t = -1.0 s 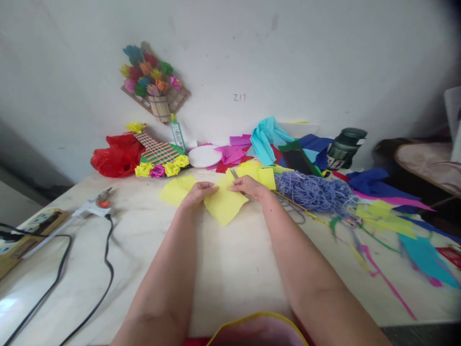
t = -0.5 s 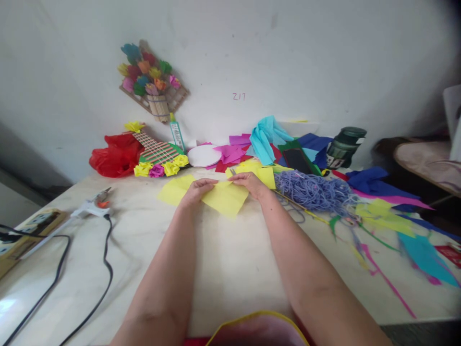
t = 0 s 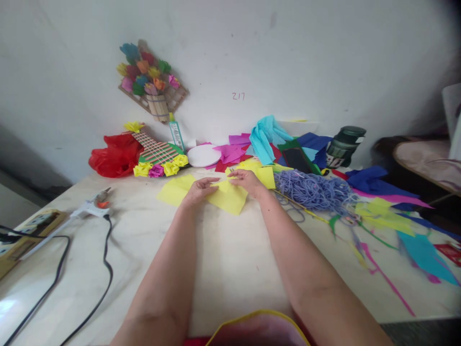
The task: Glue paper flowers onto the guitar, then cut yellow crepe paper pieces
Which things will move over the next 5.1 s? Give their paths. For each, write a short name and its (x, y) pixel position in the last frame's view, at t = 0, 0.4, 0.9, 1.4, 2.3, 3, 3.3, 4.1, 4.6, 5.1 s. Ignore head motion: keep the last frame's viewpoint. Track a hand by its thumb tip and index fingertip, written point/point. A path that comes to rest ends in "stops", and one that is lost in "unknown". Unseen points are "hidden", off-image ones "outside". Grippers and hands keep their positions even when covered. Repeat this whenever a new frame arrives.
small yellow crepe paper piece: (228, 196) (227, 197) (226, 197) (224, 185) (203, 172) (205, 173) (206, 174) (205, 173) (208, 175) (209, 178)
black-handled scissors: (233, 171) (233, 171) (233, 171) (235, 175) (237, 182) (238, 174) (260, 170) (269, 178) stops
long folded yellow crepe paper strip: (255, 173) (255, 173) (255, 173) (255, 173) (255, 173) (255, 173) (255, 173) (248, 173) (246, 173) (242, 174)
left hand: (218, 189)/(220, 180) (218, 189)/(219, 180) (218, 187)/(220, 180) (217, 182)/(219, 178) (198, 172)/(198, 170) (200, 174)/(200, 169) (200, 174)/(201, 170) (200, 174)/(200, 168) (202, 175)/(210, 171) (212, 178)/(217, 173)
right hand: (229, 182)/(228, 177) (230, 180)/(229, 181) (233, 187)/(226, 182) (231, 177)/(232, 179) (240, 184)/(240, 178) (243, 177)/(236, 169) (264, 173)/(260, 167) (223, 186)/(232, 179) (232, 180)/(231, 182) (217, 189)/(216, 189)

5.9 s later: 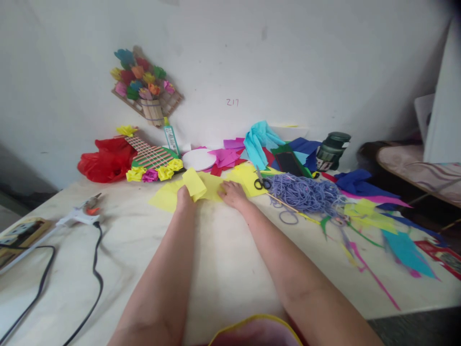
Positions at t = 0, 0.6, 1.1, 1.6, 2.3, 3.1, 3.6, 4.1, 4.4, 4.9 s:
small yellow crepe paper piece: (194, 184) hidden hidden (204, 188) (207, 188) (208, 189) (214, 188) (213, 189) (215, 189) (219, 186)
right hand: (219, 191)/(220, 184) (228, 187)/(229, 181) (241, 184)/(240, 182) (233, 178)/(232, 175) (208, 194)/(213, 173) (214, 191)/(214, 176) (226, 184)/(225, 180) (227, 185)/(228, 180) (230, 185)/(230, 180) (234, 182)/(234, 178)

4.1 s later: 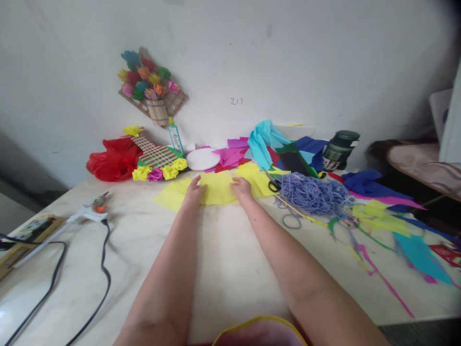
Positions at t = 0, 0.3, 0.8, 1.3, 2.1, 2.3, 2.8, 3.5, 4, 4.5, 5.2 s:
left hand: (209, 185)/(204, 175) (210, 185)/(210, 182) (216, 185)/(215, 187) (212, 185)/(212, 185) (210, 186)/(202, 171) (210, 184)/(203, 173) (210, 184)/(205, 182) (212, 184)/(208, 184) (206, 185)/(204, 187) (203, 187)/(201, 189) (200, 193)/(198, 183)
right hand: (231, 184)/(232, 180) (234, 185)/(234, 180) (238, 182)/(238, 178) (236, 186)/(232, 185) (234, 188)/(228, 184) (233, 188)/(229, 183) (234, 187)/(229, 183) (234, 186)/(229, 182) (232, 185)/(228, 183) (232, 189)/(225, 186) (230, 192)/(224, 190)

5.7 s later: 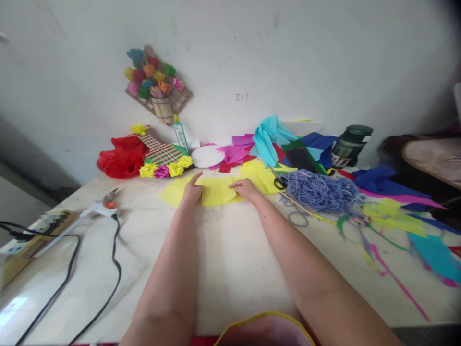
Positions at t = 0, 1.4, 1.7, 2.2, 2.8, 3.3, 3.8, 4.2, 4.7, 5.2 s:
left hand: (203, 189)/(202, 174) (206, 192)/(209, 182) (205, 192)/(209, 181) (209, 191)/(204, 175) (207, 192)/(206, 174) (207, 192)/(209, 178) (204, 193)/(210, 181) (204, 193)/(208, 178) (202, 193)/(203, 178) (229, 189)/(230, 183)
right hand: (235, 189)/(228, 188) (235, 190)/(228, 188) (234, 192)/(227, 189) (233, 192)/(227, 189) (232, 193)/(227, 189) (232, 194)/(227, 188) (233, 195)/(228, 184) (226, 197)/(222, 189) stops

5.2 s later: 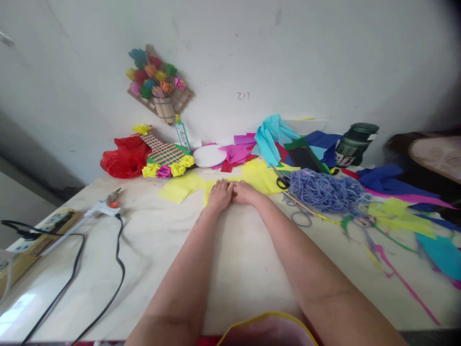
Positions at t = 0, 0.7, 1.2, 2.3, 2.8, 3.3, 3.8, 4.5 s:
left hand: (232, 188)/(232, 182) (232, 191)/(227, 183) (233, 191)/(227, 183) (229, 191)/(226, 183) (228, 190)/(225, 183) (228, 191)/(226, 183) (213, 194)/(199, 194) (211, 196)/(208, 196)
right hand: (228, 199)/(223, 192) (239, 196)/(233, 189) (234, 175)/(228, 169) (229, 188)/(222, 180) (230, 190)/(226, 184) (231, 191)/(228, 184) (230, 194)/(229, 185) (227, 195)/(228, 185)

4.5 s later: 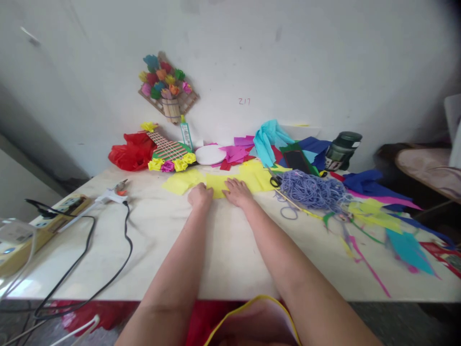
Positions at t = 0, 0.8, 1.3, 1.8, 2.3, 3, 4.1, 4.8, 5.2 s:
left hand: (209, 190)/(207, 190) (212, 185)/(210, 189) (222, 185)/(217, 182) (219, 184)/(220, 189) (219, 183)/(220, 188) (220, 189)/(220, 187) (220, 187)/(218, 188) (223, 186)/(219, 183) (222, 187)/(223, 184)

